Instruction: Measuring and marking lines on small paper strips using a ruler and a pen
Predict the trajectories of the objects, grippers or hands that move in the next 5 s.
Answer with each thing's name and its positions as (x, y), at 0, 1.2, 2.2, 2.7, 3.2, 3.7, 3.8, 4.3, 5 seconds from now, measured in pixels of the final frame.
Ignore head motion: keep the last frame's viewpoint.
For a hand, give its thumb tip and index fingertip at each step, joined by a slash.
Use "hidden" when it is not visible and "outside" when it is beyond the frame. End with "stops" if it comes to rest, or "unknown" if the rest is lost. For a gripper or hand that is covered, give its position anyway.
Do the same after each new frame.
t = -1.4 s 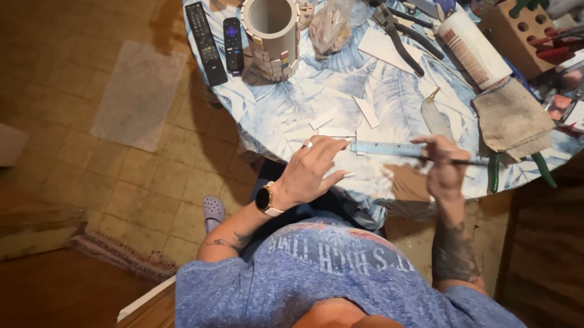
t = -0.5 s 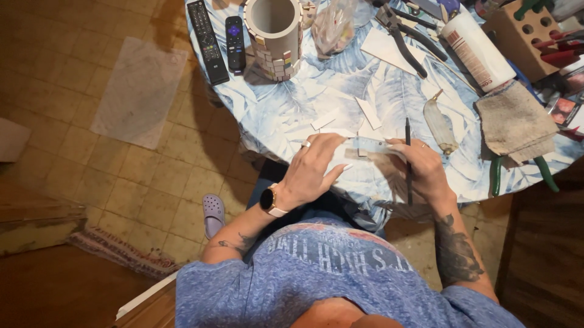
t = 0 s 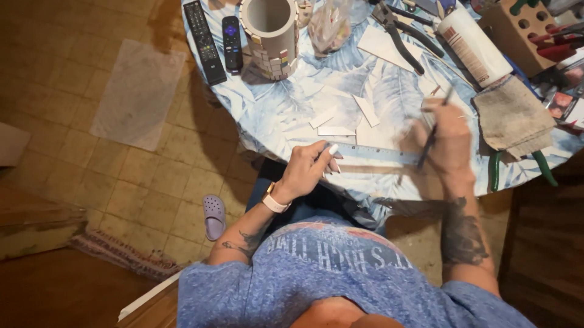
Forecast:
blue ruler: (374, 152) (363, 152) (392, 124) (401, 122) (406, 119) (395, 157) (411, 155) (418, 145) (392, 148)
black pen: (433, 130) (405, 164) (418, 154) (420, 158) (423, 158) (423, 157) (426, 176) (443, 160) (412, 158)
white strip with pointed end: (366, 110) (366, 110) (366, 110) (366, 110) (371, 114) (358, 97) (358, 112) (365, 116) (374, 122)
long white strip: (337, 131) (337, 131) (337, 131) (337, 131) (337, 131) (337, 131) (337, 131) (326, 130) (321, 106)
left hand: (334, 148)/(336, 163) (332, 145)/(337, 162) (318, 123)/(316, 107) (321, 131)/(325, 119) (357, 109)/(362, 112) (348, 105)/(354, 96) (347, 121)/(351, 110) (350, 151)/(356, 149) (366, 132)/(363, 122)
right hand: (415, 122)/(424, 109) (381, 164)/(384, 152) (397, 140)/(409, 132) (404, 138)/(419, 133) (410, 138)/(424, 131) (388, 158)/(405, 143) (405, 157)/(422, 142) (424, 149)/(436, 137) (378, 151)/(394, 135)

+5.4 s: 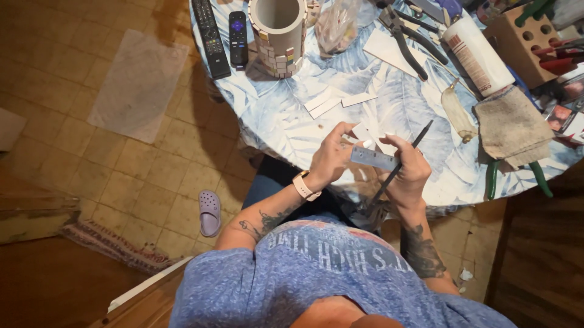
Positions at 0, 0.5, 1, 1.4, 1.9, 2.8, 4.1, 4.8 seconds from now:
blue ruler: (374, 159) (378, 157) (363, 162) (361, 162) (357, 164) (352, 164) (374, 160) (369, 157)
black pen: (403, 160) (405, 158) (388, 161) (387, 160) (384, 161) (383, 161) (417, 164) (405, 166)
white strip with pointed end: (363, 135) (348, 144) (354, 153) stops
left hand: (369, 141)/(361, 134) (353, 149)/(344, 126) (337, 157)/(338, 142) (336, 155)/(339, 144) (340, 155)/(337, 146) (338, 156)/(335, 145) (357, 191)/(366, 186) (364, 192)/(366, 169)
right hand: (374, 149)/(385, 137) (373, 155)/(382, 136) (367, 167)/(367, 144) (366, 163)/(366, 146) (363, 163)/(364, 146) (365, 164)/(364, 148) (387, 166)/(397, 157) (379, 166)/(387, 159)

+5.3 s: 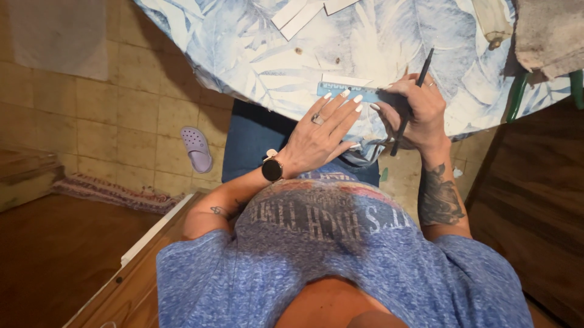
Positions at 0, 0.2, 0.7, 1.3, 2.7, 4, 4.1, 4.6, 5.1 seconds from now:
blue ruler: (365, 95) (366, 94) (368, 96) (366, 95) (367, 95) (354, 94) stops
black pen: (412, 101) (412, 101) (413, 101) (411, 102) (412, 102) (395, 78) (394, 79) (391, 80) (412, 79)
right hand: (377, 102)/(388, 92) (378, 102)/(389, 92) (378, 102)/(388, 92) (378, 101)/(387, 93) (376, 102)/(387, 95) (353, 77)/(353, 82) (353, 75)/(353, 83) (351, 77)/(351, 84) (369, 76)/(370, 80)

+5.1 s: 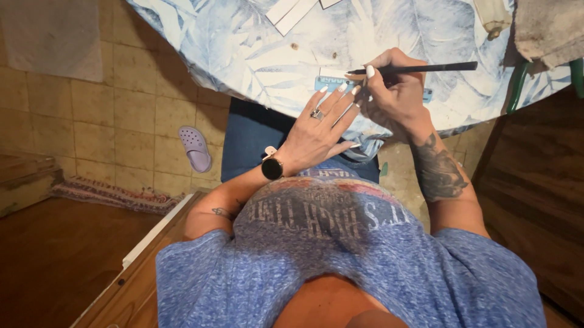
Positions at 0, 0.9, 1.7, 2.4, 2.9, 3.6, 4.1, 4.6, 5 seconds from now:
blue ruler: (354, 87) (353, 86) (362, 87) (363, 89) (363, 89) (367, 88) (364, 97) (441, 82) (365, 84)
black pen: (412, 68) (405, 72) (420, 70) (422, 73) (422, 72) (431, 74) (410, 100) (477, 120) (406, 102)
white strip with pointed end: (337, 72) (337, 72) (337, 72) (337, 72) (337, 72) (337, 72) (351, 79) (359, 92) (364, 91)
left hand: (355, 143)/(358, 104) (356, 142)/(358, 104) (354, 142)/(358, 105) (355, 141)/(358, 104) (355, 142)/(359, 104) (356, 140)/(359, 103) (319, 93)/(328, 63) (346, 127)/(336, 105) (353, 122)/(361, 106)
right hand: (368, 67)/(368, 71) (364, 69)/(363, 77) (378, 69)/(376, 75) (380, 73)/(378, 77) (381, 71)/(379, 77) (384, 68)/(379, 64) (399, 107)/(404, 100) (462, 102)/(491, 97) (381, 97)/(403, 100)

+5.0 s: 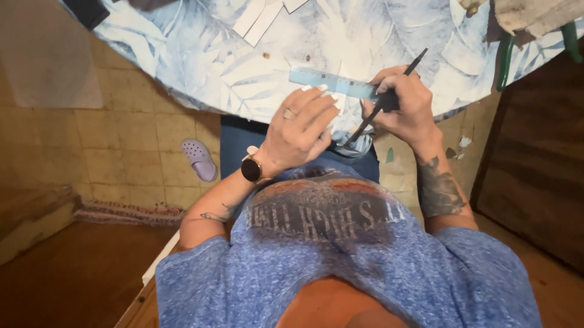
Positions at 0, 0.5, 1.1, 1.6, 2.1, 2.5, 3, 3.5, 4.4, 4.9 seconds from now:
blue ruler: (342, 85) (344, 82) (344, 82) (342, 82) (338, 83) (338, 83) (340, 90) (339, 98) (340, 95) (331, 93)
black pen: (386, 97) (391, 90) (393, 91) (410, 83) (399, 79) (400, 78) (389, 96) (385, 107) (423, 100) (396, 91)
white strip with pointed end: (337, 96) (343, 63) stops
left hand: (334, 125)/(339, 108) (358, 134)/(353, 94) (358, 136)/(356, 96) (357, 141)/(354, 98) (355, 140)/(351, 101) (350, 139)/(352, 100) (354, 140)/(352, 103) (349, 144)/(350, 112) (350, 145)/(348, 109) (352, 142)/(346, 108)
right hand: (360, 95)/(382, 96) (363, 94)/(383, 91) (365, 97)/(384, 87) (370, 74)/(368, 69) (359, 74)/(355, 75) (359, 72)/(358, 76) (364, 100)/(373, 89) (363, 109)/(372, 101) (404, 84)/(384, 73) (359, 86)/(356, 85)

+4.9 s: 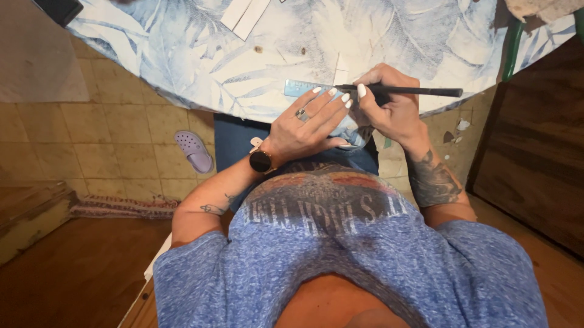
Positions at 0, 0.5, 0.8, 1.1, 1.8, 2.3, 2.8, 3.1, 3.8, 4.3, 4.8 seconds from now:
blue ruler: (328, 92) (327, 92) (327, 92) (327, 92) (339, 95) (335, 110) (335, 105) (335, 105) (335, 105) (336, 106) (323, 104)
black pen: (398, 89) (397, 91) (396, 94) (397, 94) (407, 95) (386, 112) (387, 110) (386, 110) (385, 112) (405, 112) (397, 106)
left hand: (352, 144)/(345, 108) (351, 145)/(343, 108) (351, 144)/(344, 108) (351, 145)/(344, 108) (352, 144)/(347, 108) (342, 151)/(344, 122) (342, 145)/(345, 118) stops
right hand: (358, 85)/(355, 83) (358, 84)/(355, 84) (357, 87)/(353, 88) (357, 87)/(354, 88) (385, 85)/(372, 79) (363, 118)/(370, 110) (362, 115)/(370, 108) (363, 115)/(371, 106) (363, 115)/(371, 106) (382, 102)/(366, 89) (357, 99)/(350, 97)

